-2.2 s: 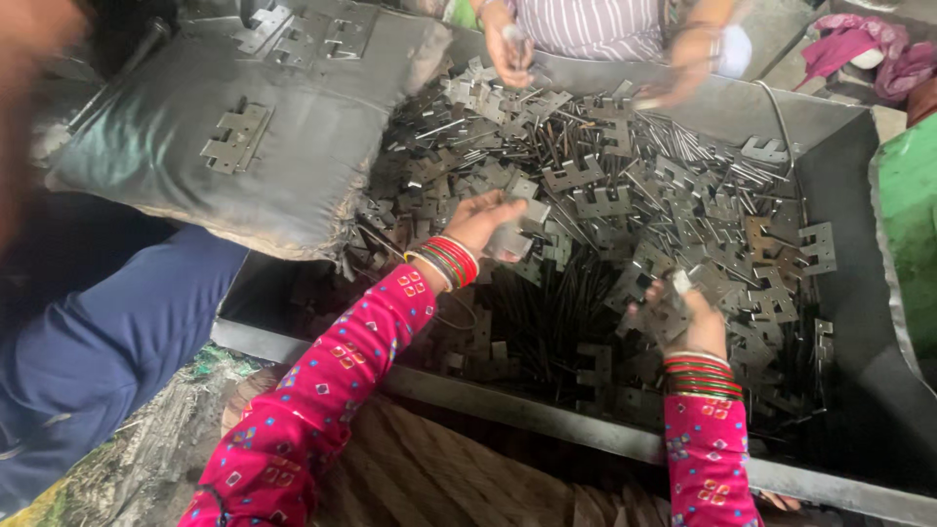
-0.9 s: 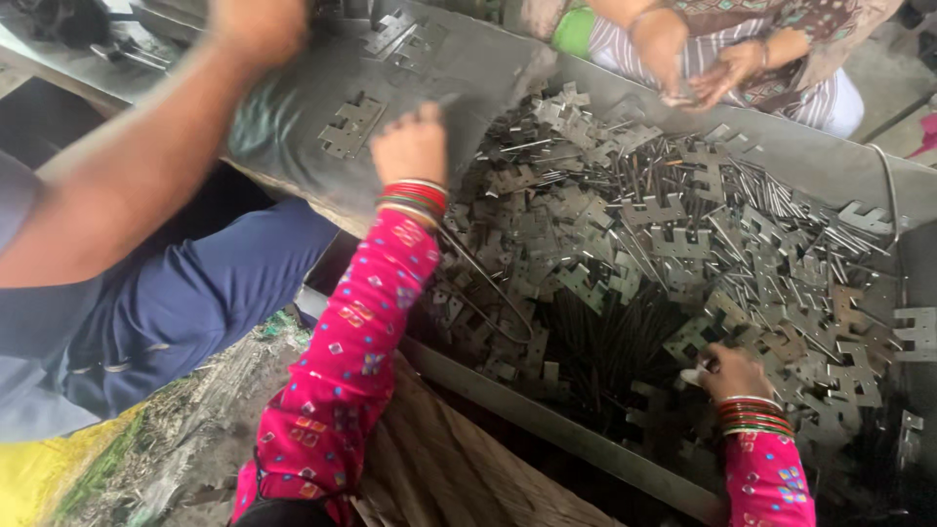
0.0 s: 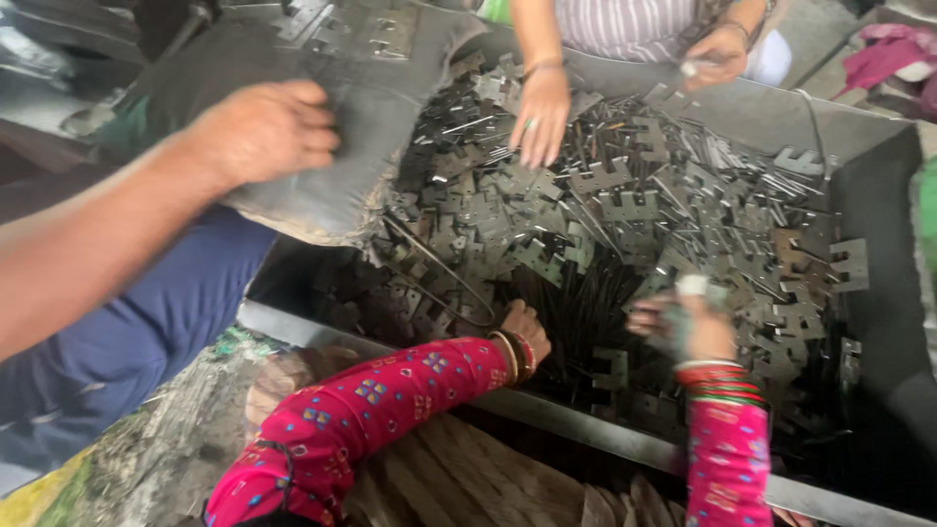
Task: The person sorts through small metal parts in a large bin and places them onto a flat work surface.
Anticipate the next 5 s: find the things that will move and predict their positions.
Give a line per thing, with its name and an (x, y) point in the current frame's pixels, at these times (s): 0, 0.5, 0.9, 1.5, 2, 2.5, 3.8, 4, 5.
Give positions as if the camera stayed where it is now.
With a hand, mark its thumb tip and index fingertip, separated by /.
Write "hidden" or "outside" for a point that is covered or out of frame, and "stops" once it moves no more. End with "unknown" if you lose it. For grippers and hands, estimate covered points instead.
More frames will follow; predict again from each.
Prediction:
notched metal hinge plate: (671, 322) (554, 305) (602, 280) (592, 298) (390, 79) (338, 124) stops
notched metal hinge plate: hidden (539, 242) (555, 225) (586, 297) (388, 79) (333, 123) (333, 123) hidden hidden
notched metal hinge plate: hidden hidden hidden hidden hidden hidden hidden (573, 231) (581, 264)
notched metal hinge plate: hidden hidden hidden hidden hidden hidden (633, 273) (700, 302) hidden
left hand: (530, 353)/(527, 345) (560, 250)/(551, 242) (561, 245)/(557, 227) (587, 326)/(578, 286) (373, 102)/(369, 98) (533, 281)/(532, 279) (537, 256)/(535, 243) (566, 218)/(564, 222) (570, 261)/(572, 250)
right hand: (689, 287)/(660, 300) (551, 315)/(572, 305) (587, 283)/(603, 278) (605, 276)/(574, 287) (691, 299)/(711, 293) (637, 309)/(643, 293) (661, 261)/(661, 257) (733, 267)/(706, 277) (685, 316)/(717, 301)

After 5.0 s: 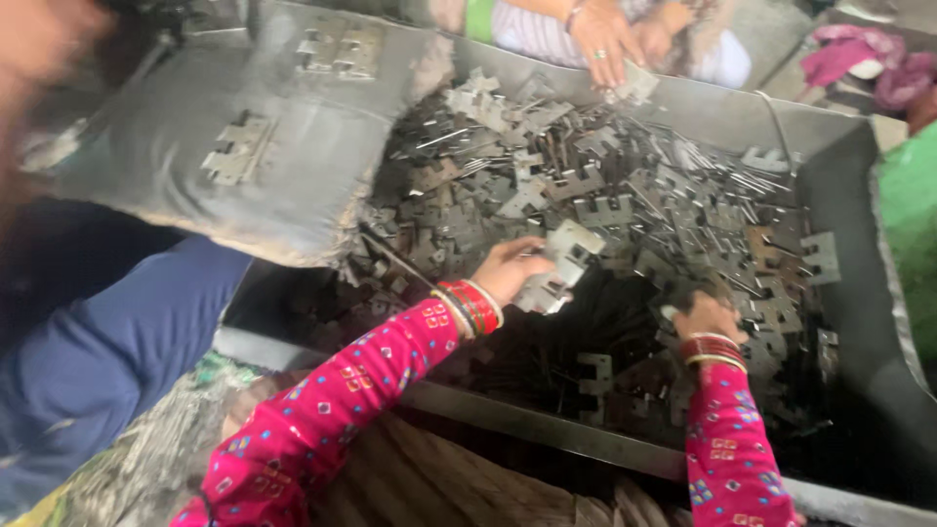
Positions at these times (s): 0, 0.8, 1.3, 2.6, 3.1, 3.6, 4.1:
notched metal hinge plate: (559, 266) (402, 194) (288, 143) hidden hidden hidden hidden
notched metal hinge plate: hidden hidden (705, 307) (637, 302) (565, 292) hidden hidden
notched metal hinge plate: hidden hidden hidden (518, 202) (560, 277) (288, 112) (251, 149)
left hand: (545, 265)/(547, 254) (349, 138)/(327, 113) (497, 310)/(496, 309) (502, 207)/(519, 183) (545, 290)/(548, 252) (275, 125)/(271, 117) (471, 270)/(471, 274)
right hand: (664, 311)/(694, 294) (655, 311)/(684, 293) (738, 273)/(722, 267) (658, 277)/(645, 272) (593, 296)/(572, 295) (647, 307)/(676, 303) (633, 294)/(633, 280)

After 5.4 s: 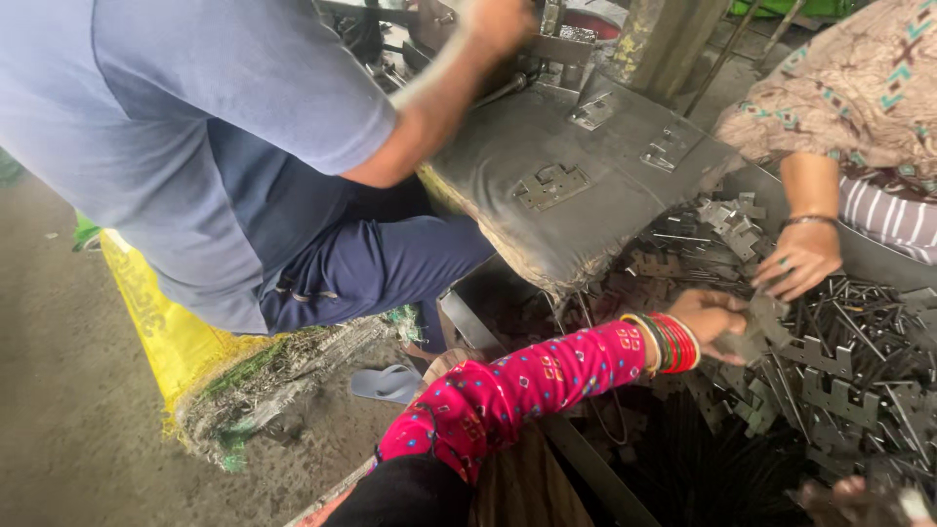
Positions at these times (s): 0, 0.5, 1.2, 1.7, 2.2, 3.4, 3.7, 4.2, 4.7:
notched metal hinge plate: (756, 328) (758, 446) (596, 208) (596, 208) (596, 208) hidden hidden hidden hidden
notched metal hinge plate: (878, 490) (760, 479) hidden hidden hidden hidden hidden hidden hidden
notched metal hinge plate: hidden hidden hidden hidden hidden (798, 445) (790, 439) (816, 415) (807, 399)
left hand: (746, 330)/(755, 310) (740, 446)/(741, 426) (694, 258)/(696, 231) (677, 391)/(676, 381) (685, 390)/(687, 384) (751, 429)/(763, 416) (752, 426)/(751, 413) (769, 384)/(770, 391) (727, 393)/(738, 373)
right hand: (849, 485)/(834, 481) (795, 459)/(755, 460) outside outside outside/(849, 519) outside outside outside (792, 489)/(798, 494)

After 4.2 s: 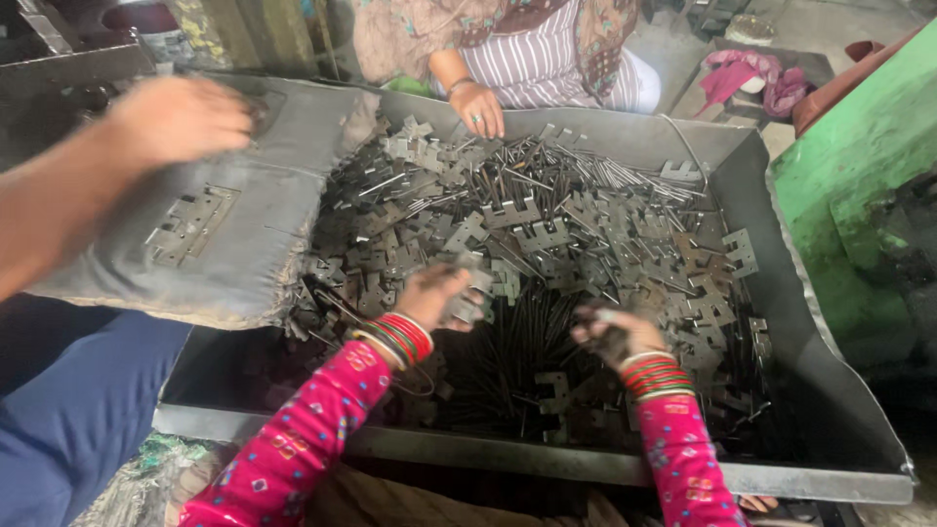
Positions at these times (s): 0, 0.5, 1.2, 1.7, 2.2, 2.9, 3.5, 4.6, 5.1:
notched metal hinge plate: (468, 293) (467, 280) (180, 219) (180, 219) (180, 219) hidden hidden hidden hidden
notched metal hinge plate: hidden hidden (625, 328) (679, 277) (600, 311) (641, 328) hidden hidden hidden
notched metal hinge plate: hidden hidden hidden hidden hidden (461, 218) (466, 254) hidden hidden
notched metal hinge plate: hidden hidden hidden hidden hidden hidden hidden (640, 319) (565, 349)
left hand: (465, 273)/(473, 275) (452, 297)/(451, 276) (381, 250)/(372, 227) (463, 309)/(461, 302) (477, 307)/(474, 304) (440, 219)/(441, 213) (441, 270)/(443, 259) (427, 294)/(421, 266) (452, 297)/(451, 298)
right hand: (606, 311)/(592, 305) (532, 328)/(539, 326) (604, 339)/(623, 330) (710, 318)/(711, 313) (593, 314)/(588, 299) (651, 303)/(640, 298) (563, 327)/(573, 320) (682, 307)/(678, 300) (576, 354)/(574, 338)

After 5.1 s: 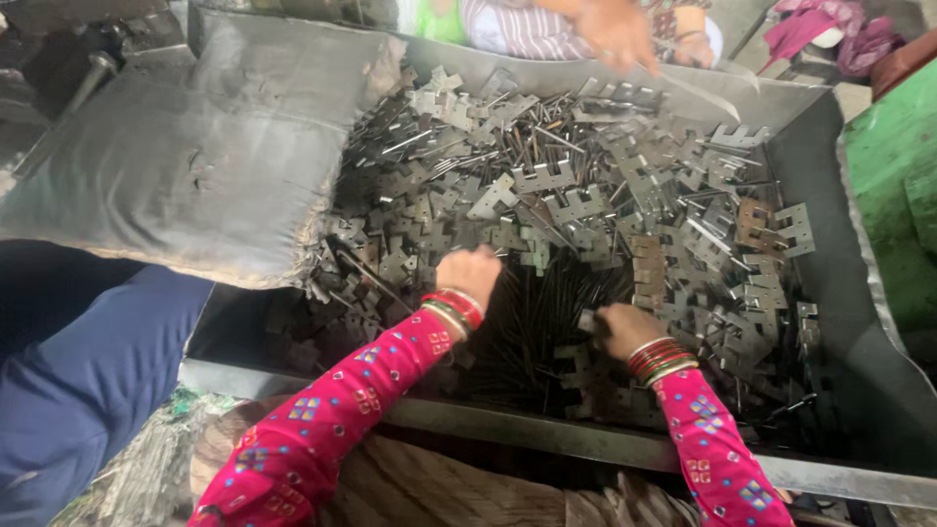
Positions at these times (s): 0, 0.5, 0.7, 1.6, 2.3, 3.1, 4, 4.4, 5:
notched metal hinge plate: (593, 325) (662, 290) (622, 314) hidden hidden hidden hidden hidden hidden
notched metal hinge plate: hidden (481, 218) (533, 260) (247, 161) (247, 161) hidden hidden hidden hidden
notched metal hinge plate: hidden hidden hidden hidden (704, 314) (627, 319) hidden hidden hidden
notched metal hinge plate: hidden hidden hidden hidden hidden (542, 258) (343, 190) (255, 160) (255, 160)
notched metal hinge plate: hidden hidden hidden hidden hidden hidden (564, 350) (610, 301) (592, 314)
left hand: (480, 267)/(479, 267) (480, 214)/(487, 211) (537, 257)/(538, 258) (375, 146)/(357, 104) (508, 301)/(506, 289) (549, 264)/(545, 255) (289, 139)/(270, 118) (479, 269)/(481, 263) (491, 281)/(494, 259)
right hand: (605, 332)/(603, 315) (696, 271)/(685, 271) (632, 284)/(609, 287) (641, 347)/(649, 327) (741, 279)/(686, 277) (631, 291)/(613, 289) (560, 360)/(576, 347) (639, 305)/(629, 293) (598, 312)/(600, 305)

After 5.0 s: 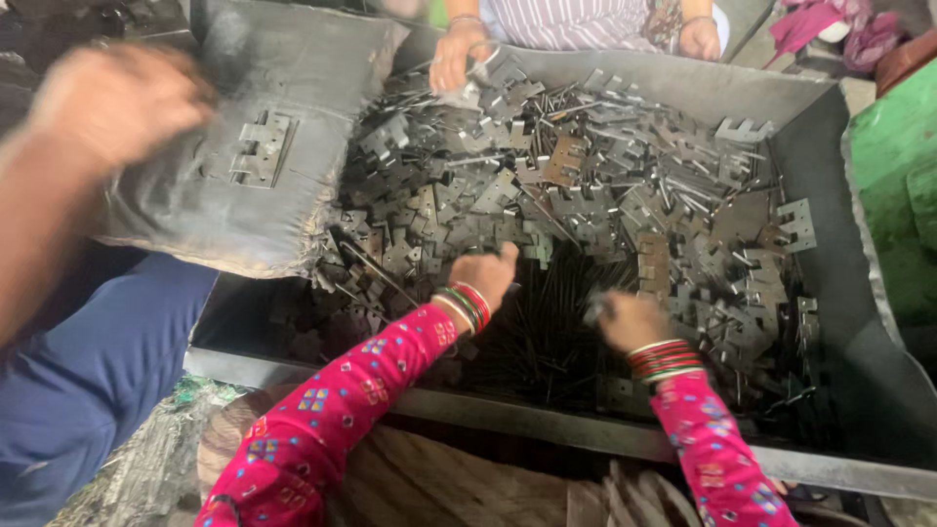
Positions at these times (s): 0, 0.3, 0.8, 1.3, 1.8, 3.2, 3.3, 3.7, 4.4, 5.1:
notched metal hinge plate: (597, 307) (643, 301) (590, 324) hidden hidden hidden hidden hidden hidden hidden
notched metal hinge plate: hidden (529, 276) (583, 321) (326, 92) (222, 165) (222, 165) (222, 165) (222, 165) (222, 165) hidden
notched metal hinge plate: hidden hidden hidden hidden (609, 339) (549, 369) (548, 366) (675, 325) hidden hidden
notched metal hinge plate: hidden hidden hidden hidden hidden hidden (506, 261) (517, 226) (557, 249) (177, 126)
left hand: (496, 273)/(500, 251) (518, 268)/(521, 244) (576, 296)/(552, 270) (312, 132)/(310, 119) (452, 201)/(453, 190) (481, 278)/(481, 262) (498, 273)/(495, 259) (516, 223)/(521, 215) (533, 271)/(537, 240) (163, 115)/(165, 115)
right hand: (603, 306)/(605, 298) (627, 323)/(625, 300) (596, 300)/(572, 307) (619, 391)/(613, 365) (618, 342)/(624, 320) (557, 373)/(559, 364) (558, 374)/(558, 357) (676, 298)/(669, 299) (607, 398)/(602, 364) (622, 324)/(637, 314)

